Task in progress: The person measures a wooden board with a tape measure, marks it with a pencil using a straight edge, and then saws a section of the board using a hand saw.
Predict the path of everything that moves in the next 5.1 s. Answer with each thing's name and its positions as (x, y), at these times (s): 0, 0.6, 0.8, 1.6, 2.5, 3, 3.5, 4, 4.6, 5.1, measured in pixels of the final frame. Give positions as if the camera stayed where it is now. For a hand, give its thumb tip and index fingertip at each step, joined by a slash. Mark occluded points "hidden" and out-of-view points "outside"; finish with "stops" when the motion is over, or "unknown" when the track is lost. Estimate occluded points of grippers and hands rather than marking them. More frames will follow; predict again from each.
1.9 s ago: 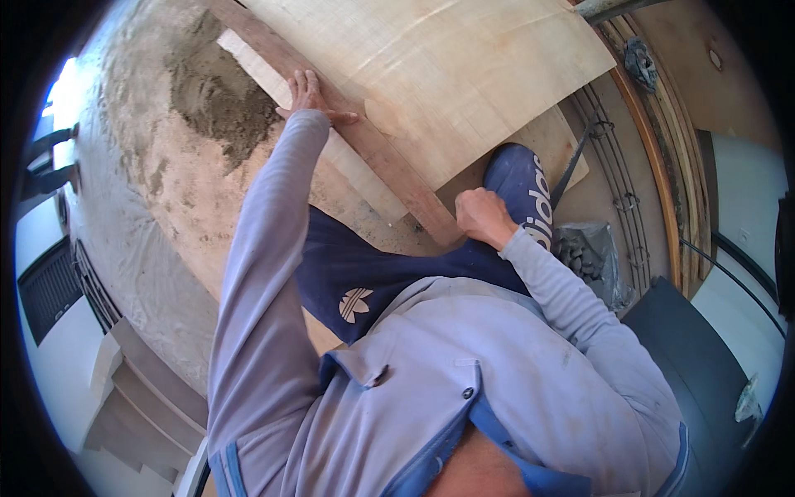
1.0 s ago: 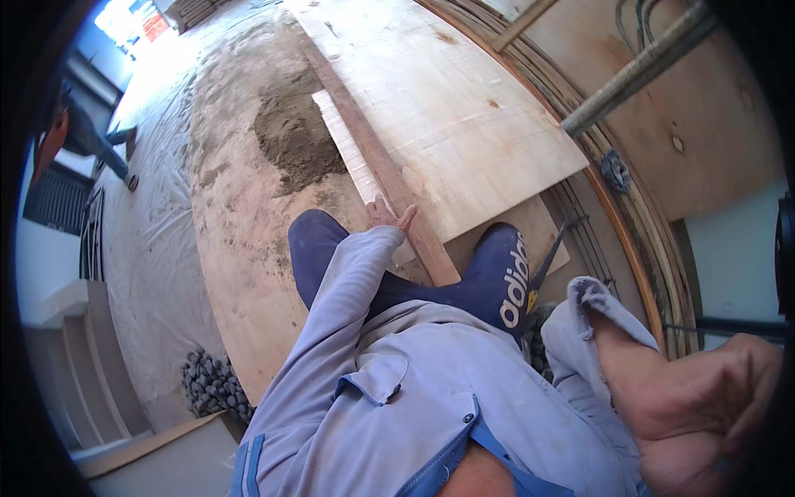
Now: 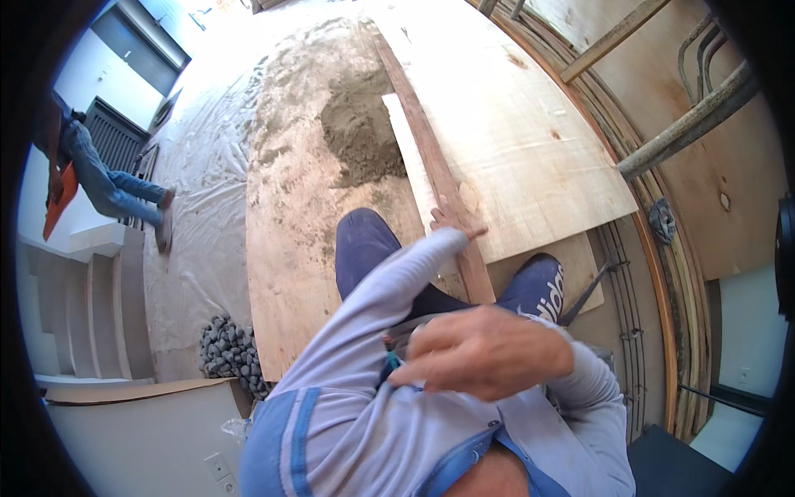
green pencil: (393, 360) (352, 376) stops
long wooden straight-edge plank: (425, 143) (434, 169) (434, 167) (369, 176) hidden hidden (486, 273) (478, 291) hidden hidden
notched plywood sheet: (503, 124) (503, 124) (503, 124) (480, 97) (470, 118) (472, 119) (458, 142) (464, 164) (491, 156) (481, 159)
yellow-handled hand saw: (578, 306) (578, 306) (578, 306) (578, 306) (578, 306) (578, 306) (578, 306) (578, 306) (569, 319) (563, 316)
left hand: (481, 232)/(434, 198) (475, 240)/(441, 199) (470, 237)/(435, 196) (379, 221)/(363, 206) (409, 222)/(422, 228) (404, 205)/(405, 205) (380, 225)/(377, 234) (390, 231)/(373, 240) (402, 238)/(381, 246) (398, 242)/(375, 250)
right hand: (427, 392)/(404, 374) (455, 314)/(441, 303) (497, 248)/(492, 239) (542, 189)/(534, 191) (512, 240)/(507, 239) (469, 247)/(471, 247) (475, 290)/(485, 283) (574, 292)/(578, 288) (540, 355)/(558, 351) (545, 341)/(557, 341)

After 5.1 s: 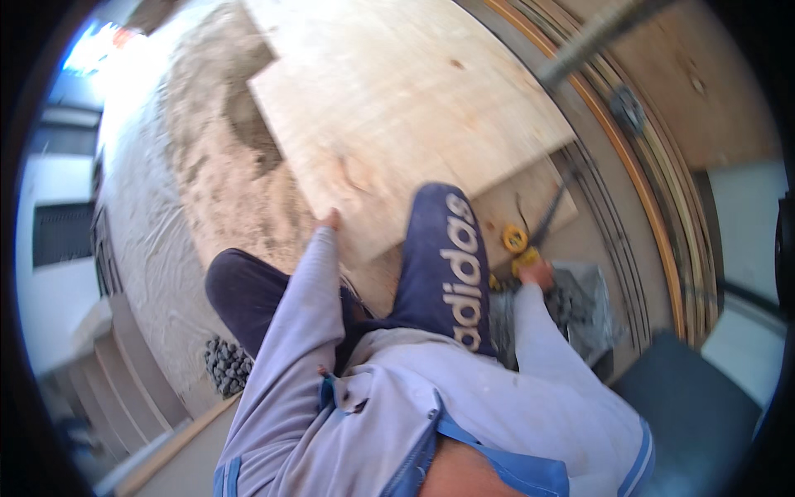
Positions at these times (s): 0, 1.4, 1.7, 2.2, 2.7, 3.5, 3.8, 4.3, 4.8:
notched plywood sheet: (397, 93) (386, 80) (385, 83) (380, 85) (394, 76) (389, 76) (379, 80) (388, 73) (380, 84)
yellow-handled hand saw: (538, 239) (286, 82) (278, 82) (277, 86) (286, 62) (281, 62) (277, 83) (283, 65) (283, 82)
left hand: (341, 206)/(324, 220) (305, 133)/(302, 147) (303, 135)/(301, 150) (304, 136)/(302, 151) (308, 131)/(306, 146) (309, 131)/(309, 146) (307, 136)/(307, 152) (310, 128)/(309, 142) (307, 136)/(306, 151)
right hand: (524, 269)/(538, 265) (328, 103)/(334, 112) (319, 105)/(331, 109) (319, 112)/(330, 115) (315, 89)/(326, 89) (314, 82)/(324, 84) (320, 104)/(329, 104) (318, 85)/(326, 85) (319, 99)/(328, 99)

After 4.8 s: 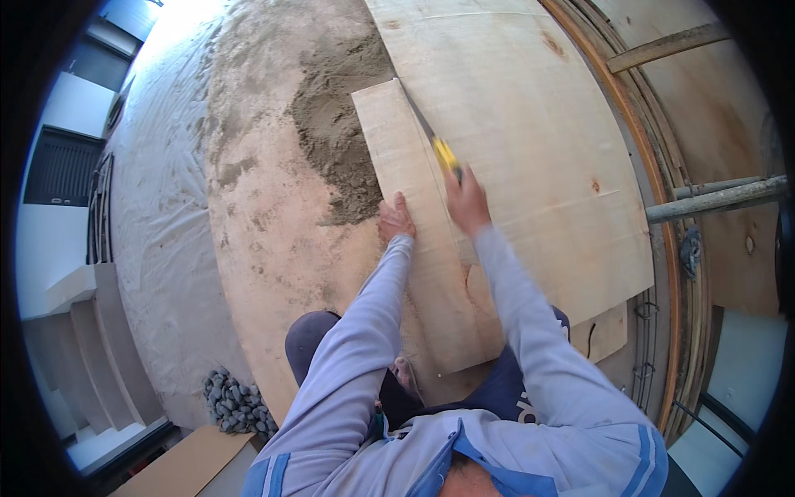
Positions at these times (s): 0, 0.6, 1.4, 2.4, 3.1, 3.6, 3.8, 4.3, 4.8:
notched plywood sheet: (509, 164) (511, 158) (518, 160) (501, 164) (520, 159) (503, 165) (522, 165) (522, 171) (502, 181)
yellow-handled hand saw: (435, 139) (439, 143) (448, 135) (442, 170) (441, 127) (447, 180) (450, 141) (466, 187) (457, 211)
left hand: (401, 193)/(390, 207) (402, 191)/(391, 203) (404, 187)/(393, 200) (396, 191)/(386, 205) (406, 185)/(396, 198) (398, 188)/(388, 200) (408, 184)/(394, 197) (421, 205)/(404, 201) (416, 216)/(390, 214)
right hand: (452, 167)/(458, 168) (458, 188)/(462, 186) (463, 177)/(469, 181) (463, 199)/(467, 202) (458, 164)/(463, 165) (468, 212)/(473, 212) (466, 180)/(472, 184) (475, 224)/(480, 223) (474, 237)/(477, 236)

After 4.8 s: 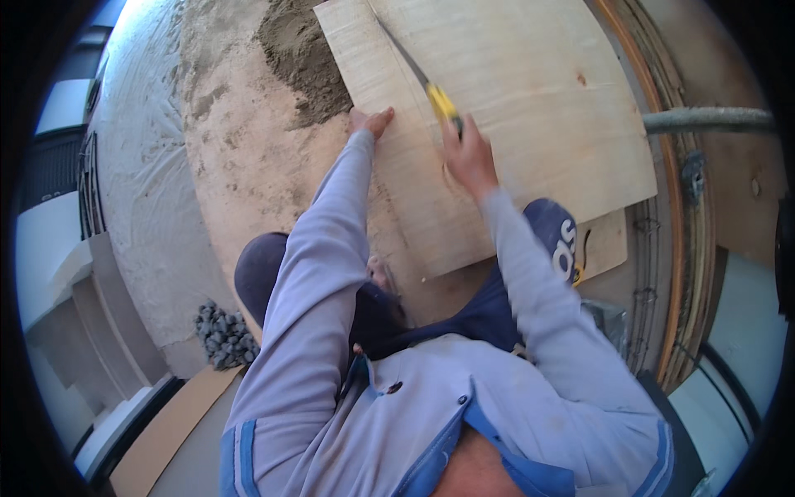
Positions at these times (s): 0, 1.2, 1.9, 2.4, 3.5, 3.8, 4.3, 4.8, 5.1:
notched plywood sheet: (487, 77) (489, 69) (489, 68) (500, 73) (541, 78) (528, 77) (529, 74) (507, 77) (529, 77)
yellow-handled hand saw: (427, 84) (417, 69) (434, 93) (448, 87) (467, 40) (481, 82) (455, 53) (452, 97) (446, 40)
left hand: (396, 111)/(371, 113) (390, 109)/(363, 110) (402, 131)/(373, 133) (409, 129)/(379, 130) (425, 137)/(403, 148) (411, 137)/(395, 147) (414, 129)/(397, 139) (397, 138)/(384, 147) (412, 132)/(397, 139)
right hand: (445, 108)/(452, 112) (439, 99)/(447, 103) (456, 121)/(462, 124) (466, 115)/(470, 119) (494, 74)/(494, 81) (514, 130)/(510, 133) (481, 84)/(481, 91) (485, 130)/(485, 132) (471, 68)/(472, 73)

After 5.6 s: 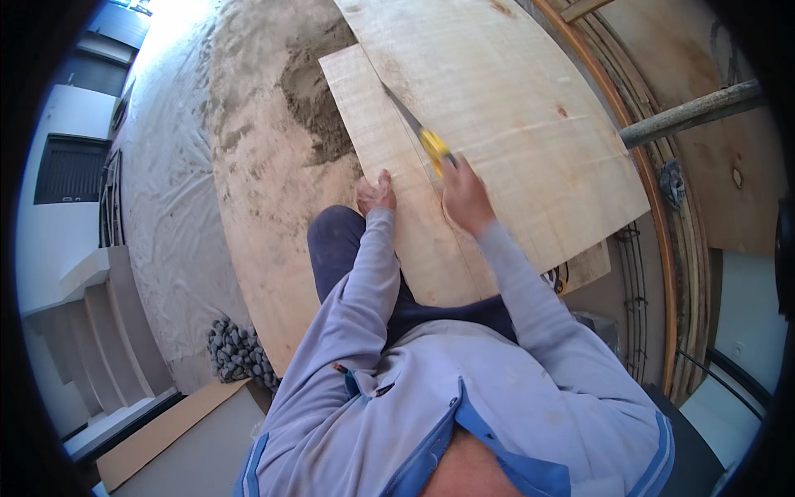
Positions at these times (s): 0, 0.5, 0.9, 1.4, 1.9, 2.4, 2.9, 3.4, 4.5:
notched plywood sheet: (478, 118) (477, 119) (477, 117) (487, 117) (497, 117) (491, 109) (479, 114) (476, 119) (492, 117)
yellow-handled hand saw: (424, 133) (448, 170) (449, 174) (440, 146) (435, 115) (425, 116) (434, 151) (457, 186) (434, 126)
right hand: (449, 157)/(451, 162) (475, 200)/(473, 204) (470, 200)/(471, 201) (466, 177)/(467, 179) (454, 144)/(459, 149) (448, 149)/(452, 153) (467, 179)/(468, 183) (482, 223)/(484, 222) (455, 152)/(461, 156)

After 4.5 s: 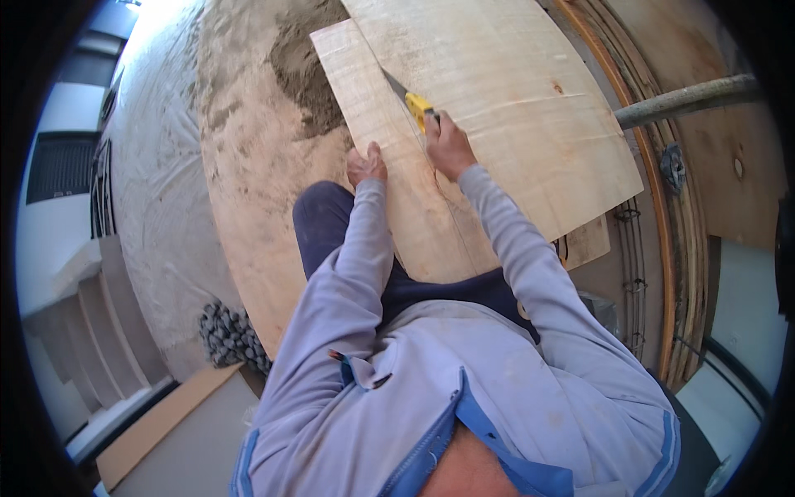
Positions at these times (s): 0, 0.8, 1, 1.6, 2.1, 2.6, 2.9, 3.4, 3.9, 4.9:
notched plywood sheet: (472, 91) (475, 94) (454, 94) (462, 88) (476, 87) (466, 86) (453, 87) (471, 95) (474, 92) (454, 98)
yellow-handled hand saw: (411, 101) (420, 106) (431, 163) (435, 148) (429, 120) (420, 125) (437, 160) (429, 138) (430, 135) (456, 205)
right hand: (434, 125)/(440, 130) (443, 136)/(446, 142) (466, 197)/(465, 193) (469, 185)/(467, 187) (454, 161)/(455, 163) (447, 152)/(450, 157) (474, 201)/(475, 197) (458, 181)/(460, 178) (460, 168)/(462, 169) (485, 246)/(483, 242)

